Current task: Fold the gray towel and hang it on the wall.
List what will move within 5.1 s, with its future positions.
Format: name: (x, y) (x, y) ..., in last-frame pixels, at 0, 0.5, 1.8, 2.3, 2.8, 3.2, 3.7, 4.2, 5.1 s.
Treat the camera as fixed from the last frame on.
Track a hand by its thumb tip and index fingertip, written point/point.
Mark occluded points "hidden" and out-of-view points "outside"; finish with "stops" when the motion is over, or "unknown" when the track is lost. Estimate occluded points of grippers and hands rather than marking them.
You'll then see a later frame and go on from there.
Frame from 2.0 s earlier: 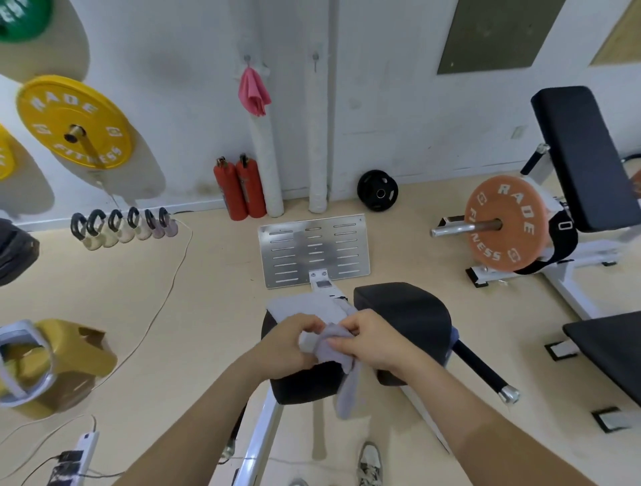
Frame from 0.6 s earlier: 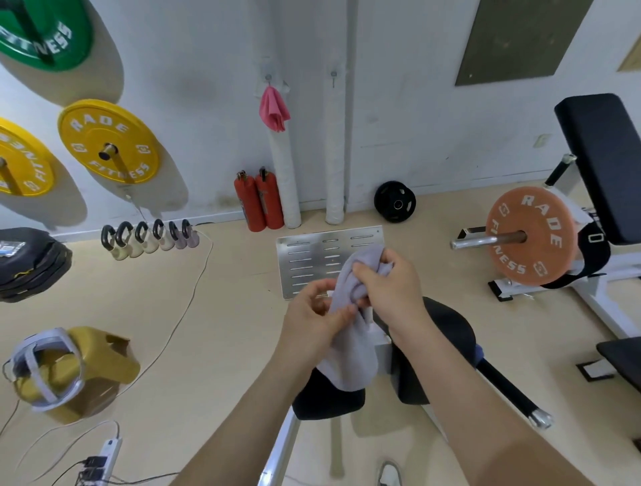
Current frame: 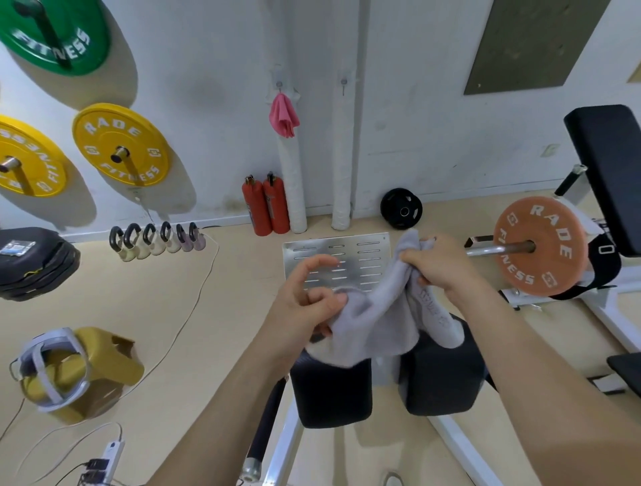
gray towel: (381, 316) (374, 343) (336, 346) (353, 330) (354, 343) (395, 298) (357, 289) (352, 253) (343, 347)
left hand: (345, 297)/(346, 268) (382, 309)/(378, 299) (371, 247)/(361, 246) (369, 260)/(361, 254) (364, 257)/(367, 243) (332, 348)/(304, 354) (262, 239)/(254, 255) (285, 229)/(287, 225) (290, 389)/(302, 396)
right hand: (402, 254)/(413, 261) (371, 270)/(373, 262) (355, 272)/(345, 248) (367, 271)/(357, 254) (369, 245)/(352, 244) (452, 187)/(443, 186) (470, 214)/(461, 224) (426, 208)/(421, 213) (422, 358)/(417, 366)

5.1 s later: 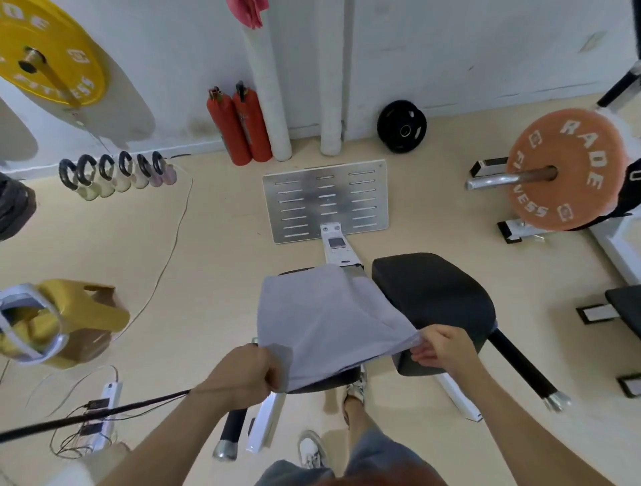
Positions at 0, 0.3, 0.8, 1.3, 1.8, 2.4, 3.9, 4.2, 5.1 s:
gray towel: (325, 324) (326, 332) (340, 338) (342, 332) (378, 315) (469, 161) (408, 325) (409, 310) (379, 310)
left hand: (260, 380)/(275, 387) (288, 405)/(284, 406) (376, 295)/(370, 271) (358, 283)/(346, 269) (387, 241)/(383, 239) (389, 153)/(410, 136) (327, 350)/(336, 354) (313, 319)/(331, 314) (297, 293)/(308, 298)
right hand: (421, 332)/(415, 343) (416, 349)/(418, 350) (395, 353)/(378, 334) (398, 344)/(389, 336) (444, 346)/(445, 326) (570, 212)/(542, 195) (480, 402)/(472, 408) (494, 347)/(485, 348) (458, 296)/(450, 299)

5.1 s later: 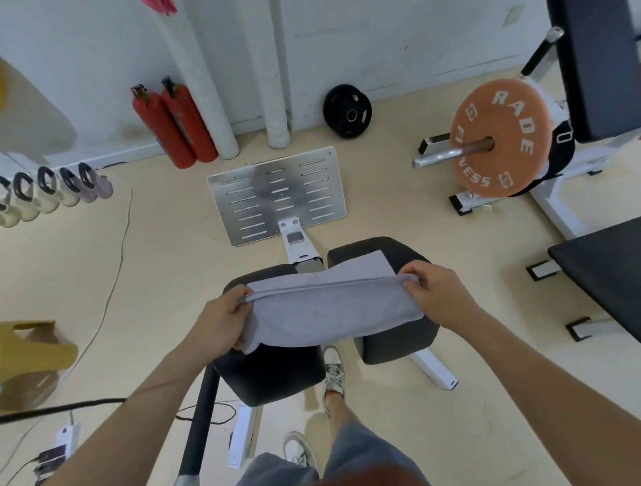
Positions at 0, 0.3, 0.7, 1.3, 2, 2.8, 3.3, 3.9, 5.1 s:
gray towel: (330, 306) (323, 294) (336, 292) (327, 239) (159, 135) (134, 51) (169, 107) (154, 101) (219, 186)
left hand: (241, 302)/(254, 305) (247, 284)/(247, 292) (329, 268)/(336, 261) (333, 217)/(337, 207) (158, 53)/(140, 25) outside outside outside (186, 233)/(179, 223)
right hand: (407, 278)/(400, 282) (377, 249)/(378, 254) (366, 256)/(372, 260) (339, 200)/(334, 187) (154, 30)/outside (223, 15)/(253, 16) outside outside (269, 208)/(256, 205)

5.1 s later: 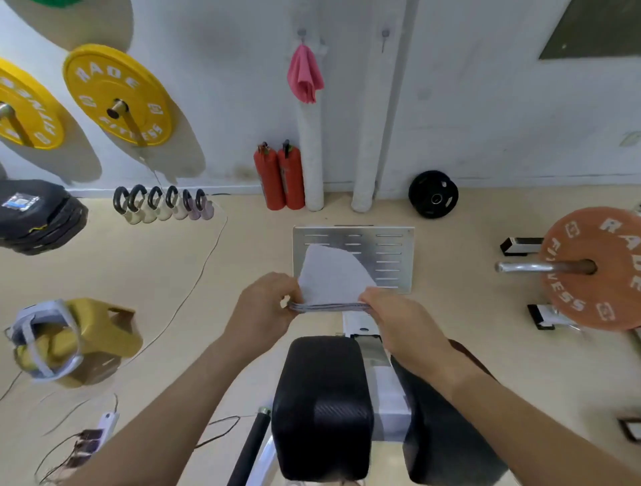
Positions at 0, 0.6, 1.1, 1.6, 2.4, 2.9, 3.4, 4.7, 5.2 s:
gray towel: (333, 281) (311, 430) (311, 440) (320, 411) (320, 408) (320, 411) (326, 419) outside hidden
left hand: (294, 311)/(294, 304) outside outside (290, 382)/(284, 385) (335, 366)/(332, 370) (336, 378)/(333, 371) (329, 392)/(331, 385) unknown
right hand: (370, 311)/(358, 304) outside outside (337, 392)/(341, 384) (339, 372)/(348, 385) (341, 381)/(353, 390) (350, 370)/(344, 402) outside outside

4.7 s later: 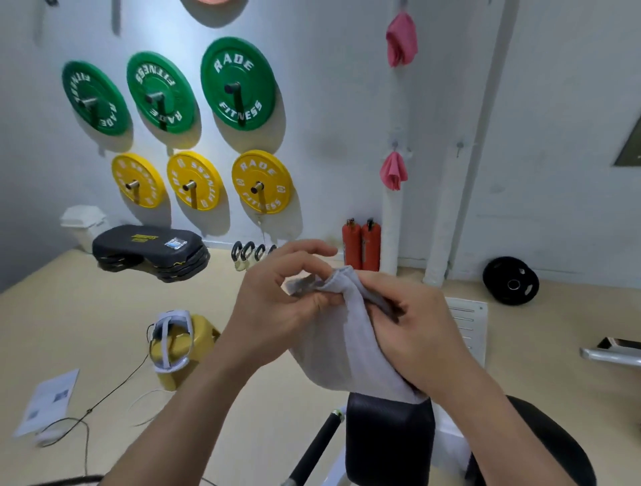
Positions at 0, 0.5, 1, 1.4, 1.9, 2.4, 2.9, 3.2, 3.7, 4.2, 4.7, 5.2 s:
gray towel: (346, 339) (193, 286) (128, 264) (165, 214) (253, 179) (318, 144) (391, 147) (413, 154) (438, 159) (455, 167) (452, 174) (450, 167)
left hand: (340, 290)/(339, 278) (186, 242)/(186, 231) (107, 226)/(103, 206) (153, 194)/(159, 181) (250, 129)/(248, 145) (317, 101)/(315, 118) (396, 120)/(397, 134) (418, 133)/(416, 145) (444, 144)/(443, 143) (452, 152)/(451, 153) (451, 157)/(450, 156) (442, 158)/(450, 154)
right hand: (354, 293)/(335, 281) (191, 297)/(204, 267) (124, 251)/(155, 260) (156, 212)/(171, 185) (254, 162)/(260, 161) (323, 133)/(330, 133) (395, 115)/(396, 116) (419, 119)/(420, 120) (443, 142)/(444, 141) (462, 154)/(462, 154) (461, 155)/(462, 156) (454, 158)/(460, 162)

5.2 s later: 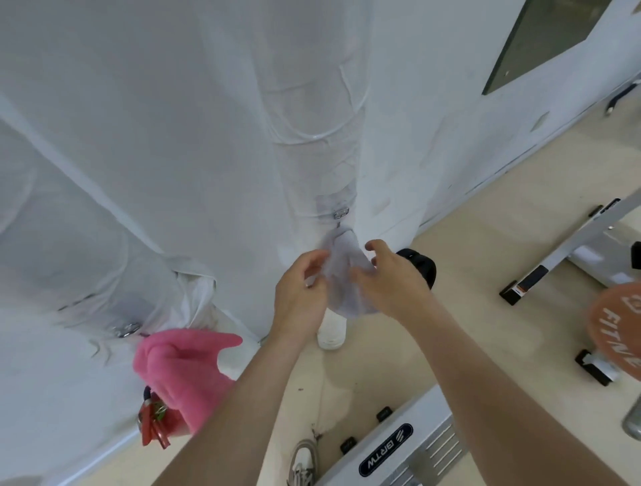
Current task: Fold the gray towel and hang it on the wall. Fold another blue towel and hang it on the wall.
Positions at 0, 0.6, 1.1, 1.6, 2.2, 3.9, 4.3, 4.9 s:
left hand: (321, 275)/(335, 254) outside outside unknown
right hand: (355, 260)/(366, 255) outside outside unknown

